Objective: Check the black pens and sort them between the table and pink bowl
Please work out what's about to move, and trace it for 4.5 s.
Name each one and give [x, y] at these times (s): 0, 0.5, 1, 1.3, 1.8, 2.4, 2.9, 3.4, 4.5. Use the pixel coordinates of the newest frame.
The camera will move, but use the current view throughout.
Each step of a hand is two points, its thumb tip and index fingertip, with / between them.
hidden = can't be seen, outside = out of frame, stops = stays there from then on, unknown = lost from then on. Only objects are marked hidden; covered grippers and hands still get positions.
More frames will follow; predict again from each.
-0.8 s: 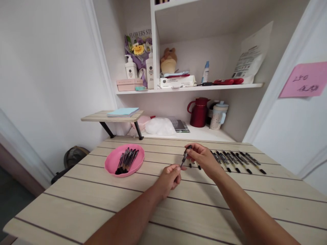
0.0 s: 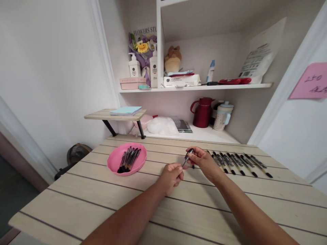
black gel pen: [184, 163] [148, 143] hidden hidden hidden hidden hidden hidden hidden
black gel pen: [193, 164] [193, 164] [193, 164] [193, 164] [189, 160] [174, 162] [177, 163] [186, 164] [185, 167]
clear and black pen cap: [190, 152] [155, 138] hidden hidden hidden hidden hidden hidden hidden
clear and black pen cap: hidden hidden hidden hidden hidden hidden [197, 154] [191, 149] [188, 155]
left hand: [184, 168]/[187, 170] [146, 149]/[148, 149] [126, 162]/[126, 161] [133, 152]/[130, 155] [178, 164]/[178, 166] [175, 162]/[177, 165] [179, 165]/[180, 169] [183, 174]/[186, 177] [184, 173]/[186, 176]
right hand: [188, 155]/[187, 151] [206, 145]/[204, 147] [197, 158]/[197, 162] [197, 158]/[199, 163] [189, 165]/[191, 168] [198, 160]/[199, 157] [199, 161]/[198, 159] [192, 148]/[192, 147] [187, 153]/[188, 155]

